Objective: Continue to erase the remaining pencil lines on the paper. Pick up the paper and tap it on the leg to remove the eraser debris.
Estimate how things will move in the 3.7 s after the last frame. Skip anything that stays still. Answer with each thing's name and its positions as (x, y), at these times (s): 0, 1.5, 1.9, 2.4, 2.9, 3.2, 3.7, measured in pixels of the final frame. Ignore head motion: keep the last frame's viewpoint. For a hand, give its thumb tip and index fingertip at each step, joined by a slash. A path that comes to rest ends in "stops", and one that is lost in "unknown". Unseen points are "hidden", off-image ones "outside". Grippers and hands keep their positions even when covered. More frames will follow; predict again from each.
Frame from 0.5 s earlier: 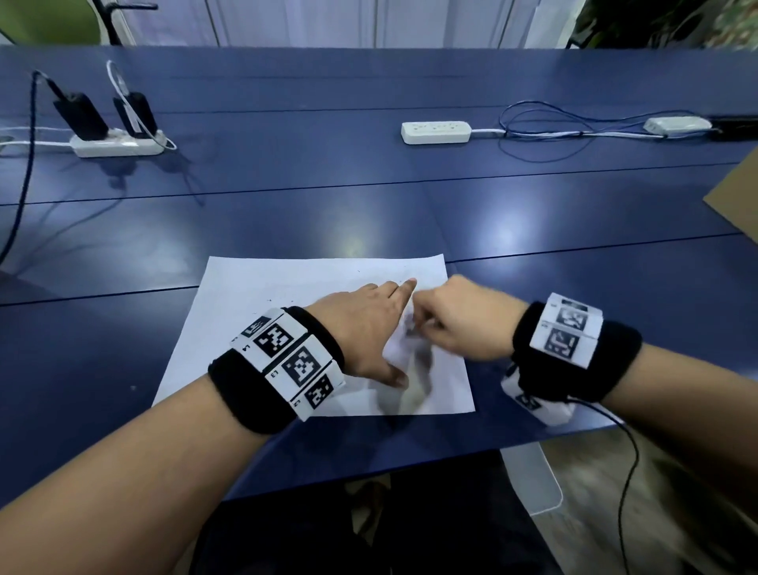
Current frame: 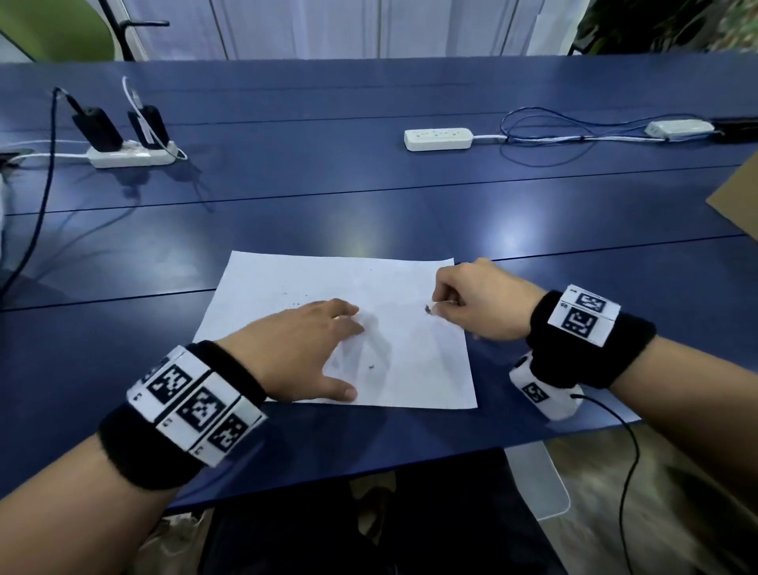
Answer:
white sheet of paper: (343, 327) (343, 327) (343, 327) (343, 327) (367, 370) (386, 382) (416, 496)
small white eraser: (431, 309) (413, 315) (490, 269) (519, 278) (524, 283) (526, 285) (531, 290)
left hand: (362, 388)/(375, 317) (387, 384)/(388, 313) (356, 283)/(370, 278) (218, 299)/(228, 281) (266, 319)/(236, 324) (257, 325)/(231, 340) (250, 374)/(240, 405)
right hand: (430, 306)/(445, 308) (420, 307)/(424, 312) (488, 266)/(494, 270) (515, 253)/(530, 280) (454, 295)/(466, 298) (484, 299)/(481, 308) (508, 344)/(508, 349)

